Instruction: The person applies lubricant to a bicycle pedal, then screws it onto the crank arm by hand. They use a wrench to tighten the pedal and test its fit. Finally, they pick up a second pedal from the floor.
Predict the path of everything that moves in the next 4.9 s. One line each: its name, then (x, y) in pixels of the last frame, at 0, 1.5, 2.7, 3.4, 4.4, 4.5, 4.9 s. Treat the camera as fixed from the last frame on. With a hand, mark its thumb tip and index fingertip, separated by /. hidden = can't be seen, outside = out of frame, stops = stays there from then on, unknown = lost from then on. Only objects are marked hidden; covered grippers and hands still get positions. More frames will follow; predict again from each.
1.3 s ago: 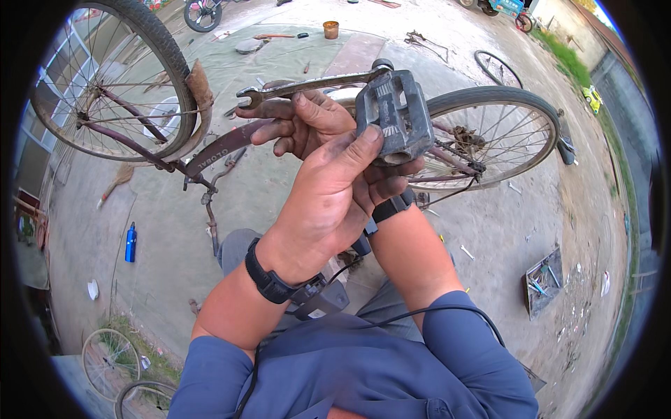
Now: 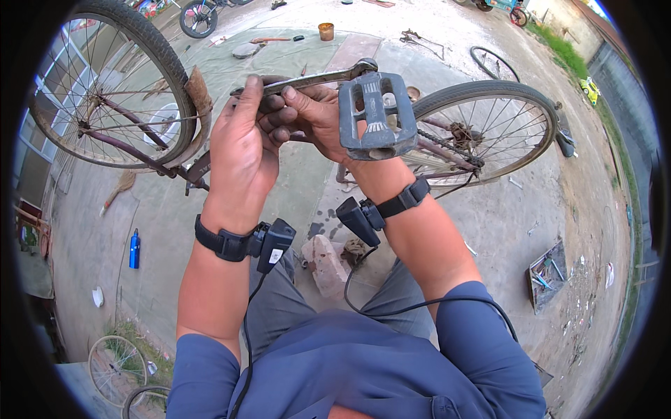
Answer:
open-ended steel wrench: (302, 82) outside (432, 17) (284, 97) (271, 88) (277, 92) (296, 111)
dark grey bicycle pedal: (376, 115) (347, 113) (355, 129) (346, 113) (340, 113) stops
left hand: (246, 80)/(267, 83) outside (404, 2)/outside (249, 100)/(254, 110) (231, 87)/(235, 96) (241, 97)/(245, 105) (273, 115)/(282, 120)
right hand: (287, 92)/(266, 95) (337, 101)/(338, 95) (331, 110)/(337, 97) (335, 115)/(341, 103) (335, 105)/(337, 94) stops

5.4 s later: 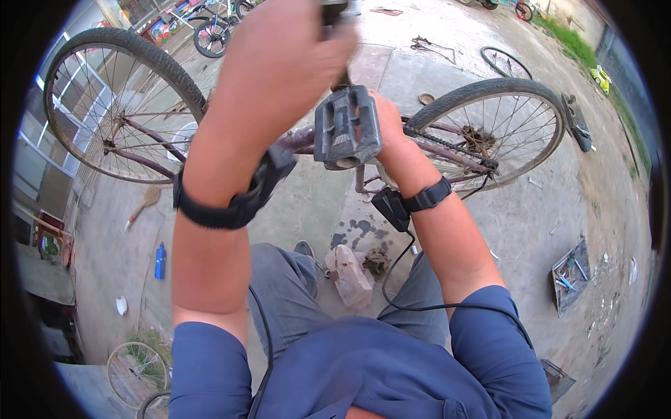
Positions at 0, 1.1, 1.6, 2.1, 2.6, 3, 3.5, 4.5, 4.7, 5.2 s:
open-ended steel wrench: (335, 26) (294, 109) (328, 10) (291, 113) (299, 113) (364, 18) (272, 98) (286, 86) (363, 16) (268, 86)
left hand: (358, 16)/(327, 14) (257, 109)/(265, 118) outside (259, 119)/(264, 127) (266, 119)/(275, 124) (376, 8)/(346, 4) (232, 97)/(240, 104) (248, 78)/(261, 89) (383, 25)/(352, 20) (224, 89)/(236, 95)
right hand: (338, 117)/(344, 109) (343, 122)/(346, 113) (342, 114)/(343, 108) (342, 115)/(343, 109) (343, 114)/(346, 108) (339, 124)/(344, 109) (343, 130)/(348, 112) (342, 128)/(347, 112) (342, 116)/(346, 109) (340, 114)/(343, 110)

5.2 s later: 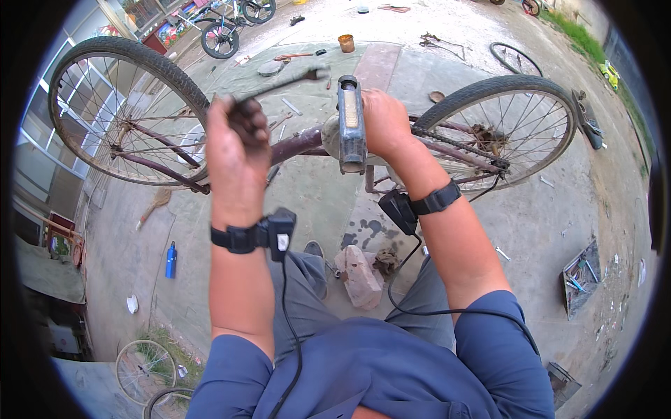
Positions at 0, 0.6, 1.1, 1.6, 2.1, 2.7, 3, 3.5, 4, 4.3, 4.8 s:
open-ended steel wrench: (270, 89) (315, 127) (317, 118) (334, 154) (325, 162) (268, 73) (286, 148) (290, 90) (267, 129) (298, 156) (291, 128)
dark grey bicycle pedal: (351, 127) (360, 126) (384, 140) (381, 205) (370, 200) (340, 76) (359, 178) (345, 94) (357, 151) (364, 186) (356, 148)
left hand: (225, 94)/(238, 99) (298, 135)/(305, 137) (290, 121)/(300, 126) (310, 144)/(323, 144) (299, 153)/(309, 157) (251, 67)/(259, 77) (260, 139)/(269, 145) (299, 82)/(304, 89) (243, 119)/(258, 126) (274, 148)/(282, 152) (268, 119)/(281, 129)
right hand: (346, 116)/(350, 111) (344, 118)/(356, 111) (351, 128)/(357, 115) (354, 143)/(351, 124) (355, 155)/(350, 133) stops

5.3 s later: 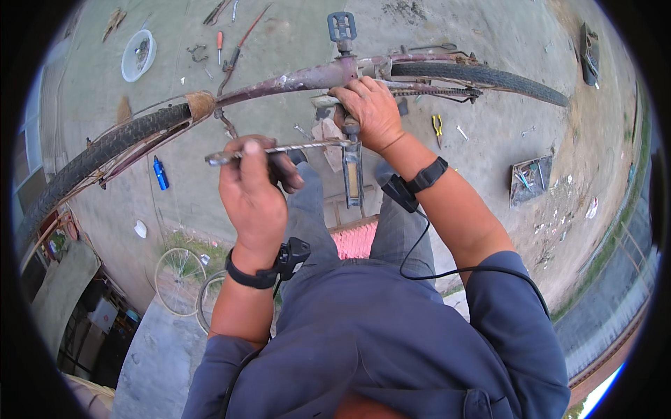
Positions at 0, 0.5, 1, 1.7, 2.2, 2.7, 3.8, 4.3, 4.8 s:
open-ended steel wrench: (279, 150) (297, 141) (353, 187) (298, 143) (305, 135) (372, 195) (294, 146) (267, 146) (296, 141)
dark grey bicycle pedal: (352, 174) (354, 175) (367, 170) (354, 175) (354, 174) (356, 154) (350, 175) stops
left hand: (255, 145)/(273, 146) (267, 134)/(283, 138) (355, 178)/(349, 163) (271, 135)/(283, 140) (280, 128)/(290, 131) (372, 182)/(368, 162) (275, 144)/(287, 145) (234, 144)/(256, 143) (261, 133)/(279, 138)

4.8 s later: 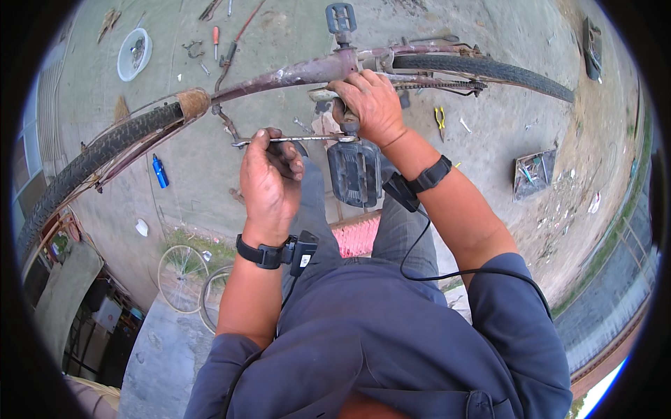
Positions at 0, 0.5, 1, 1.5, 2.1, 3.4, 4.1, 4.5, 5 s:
open-ended steel wrench: (294, 138) (293, 145) (317, 168) (294, 163) (237, 170) (262, 188) stops
dark grey bicycle pedal: (354, 174) (357, 176) (364, 177) (358, 176) (360, 171) (388, 162) stops
left hand: (256, 132)/(275, 136) (261, 140)/(280, 141) (328, 172)/(326, 162) (292, 168)/(293, 157) (210, 169)/(227, 165) (241, 185)/(255, 184) (249, 183)/(261, 184) stops
right hand: (340, 106)/(333, 87) (342, 107)/(333, 89) (343, 108)/(332, 88) (343, 108)/(333, 88) (375, 126)/(370, 89) (389, 162)/(381, 149) (399, 157)/(384, 148) (405, 157)/(387, 152) (404, 154)/(389, 148)

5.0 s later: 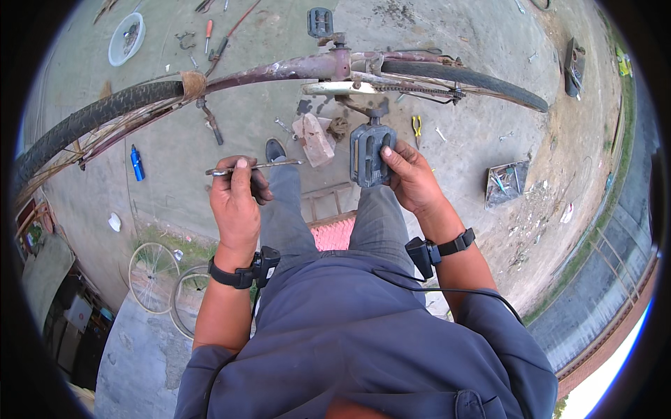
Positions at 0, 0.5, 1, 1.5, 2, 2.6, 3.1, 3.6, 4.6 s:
open-ended steel wrench: (255, 167) (255, 166) (255, 166) (253, 167) (234, 197) (225, 208) (225, 203) (222, 207) (227, 203)
dark grey bicycle pedal: (373, 155) (374, 155) (372, 156) (372, 156) (371, 146) (371, 136) stops
right hand: (389, 147)/(374, 142) (401, 140)/(366, 140) (382, 157)/(358, 145) (374, 165)/(363, 147) (371, 153)/(367, 139) (367, 148)/(366, 135) (370, 148)/(368, 137) (369, 149)/(368, 139) (364, 156)/(365, 144)

